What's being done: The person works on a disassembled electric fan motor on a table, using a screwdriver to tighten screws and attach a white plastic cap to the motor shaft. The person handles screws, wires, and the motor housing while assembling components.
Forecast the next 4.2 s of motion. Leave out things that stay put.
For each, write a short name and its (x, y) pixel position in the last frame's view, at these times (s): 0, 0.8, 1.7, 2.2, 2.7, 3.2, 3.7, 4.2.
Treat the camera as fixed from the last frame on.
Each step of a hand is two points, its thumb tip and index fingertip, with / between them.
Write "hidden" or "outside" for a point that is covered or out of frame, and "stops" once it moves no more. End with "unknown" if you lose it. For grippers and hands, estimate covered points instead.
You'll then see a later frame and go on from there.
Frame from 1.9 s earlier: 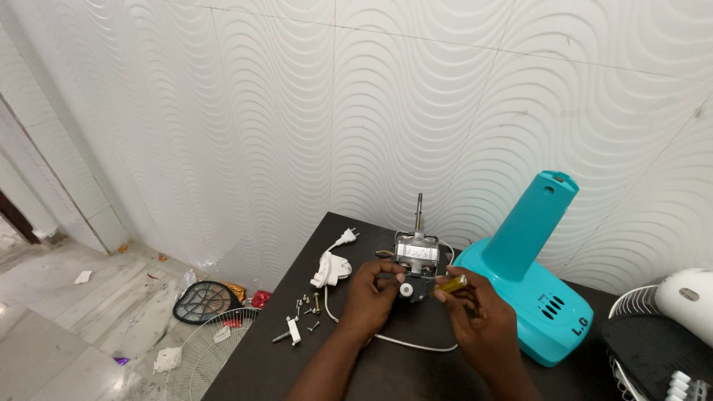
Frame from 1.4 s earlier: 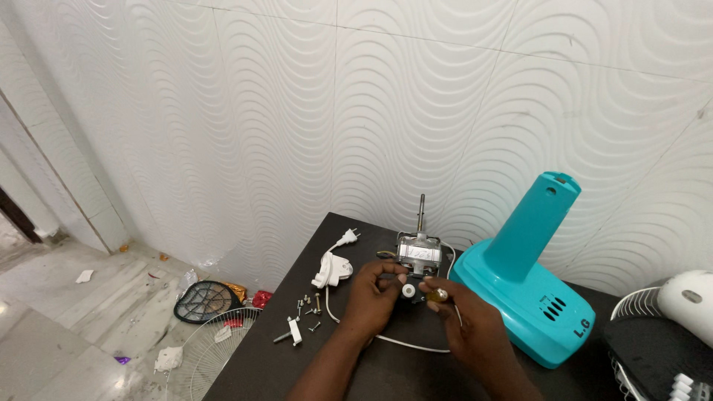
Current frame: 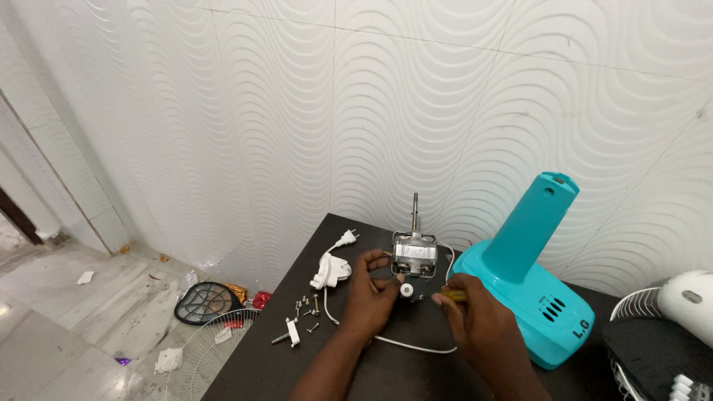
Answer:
right hand: (438, 299)/(452, 285) (434, 298)/(455, 295) (446, 291)/(453, 273) (441, 300)/(472, 306) (445, 302)/(449, 287) (441, 296)/(451, 280) (440, 294)/(467, 310) (433, 298)/(442, 295)

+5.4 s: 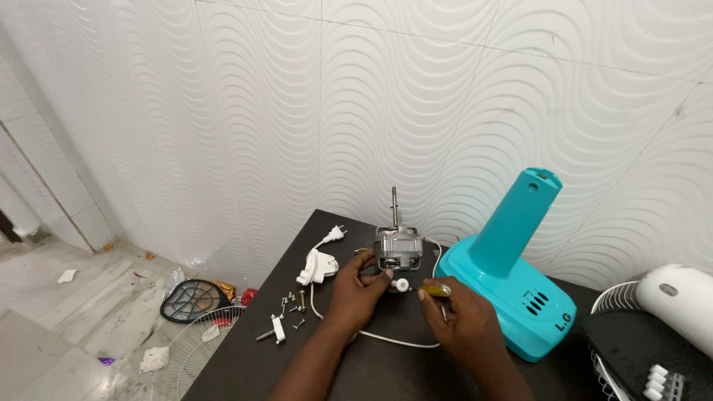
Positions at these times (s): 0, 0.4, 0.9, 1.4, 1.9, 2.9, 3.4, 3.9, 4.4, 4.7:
yellow-handled screwdriver: (431, 290) (435, 295) (444, 299) (443, 298) (441, 299) (437, 299) (441, 298) (440, 303) (438, 297) (444, 293)
right hand: (420, 294)/(427, 282) (419, 291)/(443, 306) (432, 304)/(434, 290) (431, 303)/(434, 290) (421, 292)/(448, 314) (432, 307)/(430, 287) (424, 296)/(446, 309) (431, 304)/(439, 293) (425, 300)/(436, 297) (424, 288)/(447, 309)

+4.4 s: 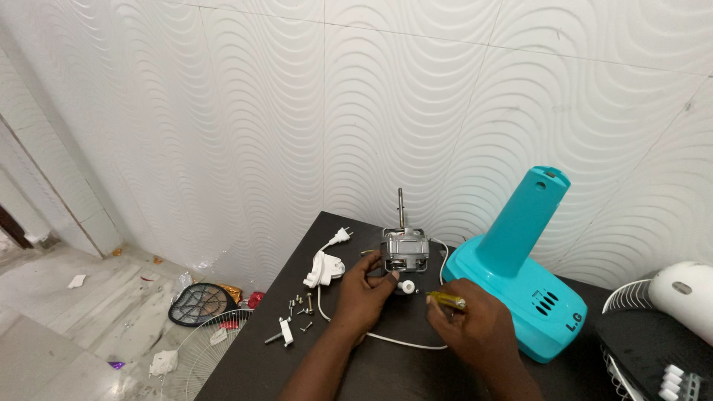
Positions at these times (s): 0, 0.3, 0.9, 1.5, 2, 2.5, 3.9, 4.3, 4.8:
right hand: (429, 302)/(441, 299) (429, 289)/(452, 311) (432, 304)/(440, 296) (435, 301)/(446, 302) (434, 311)/(441, 299) (428, 292)/(453, 316) (433, 301)/(445, 300) stops

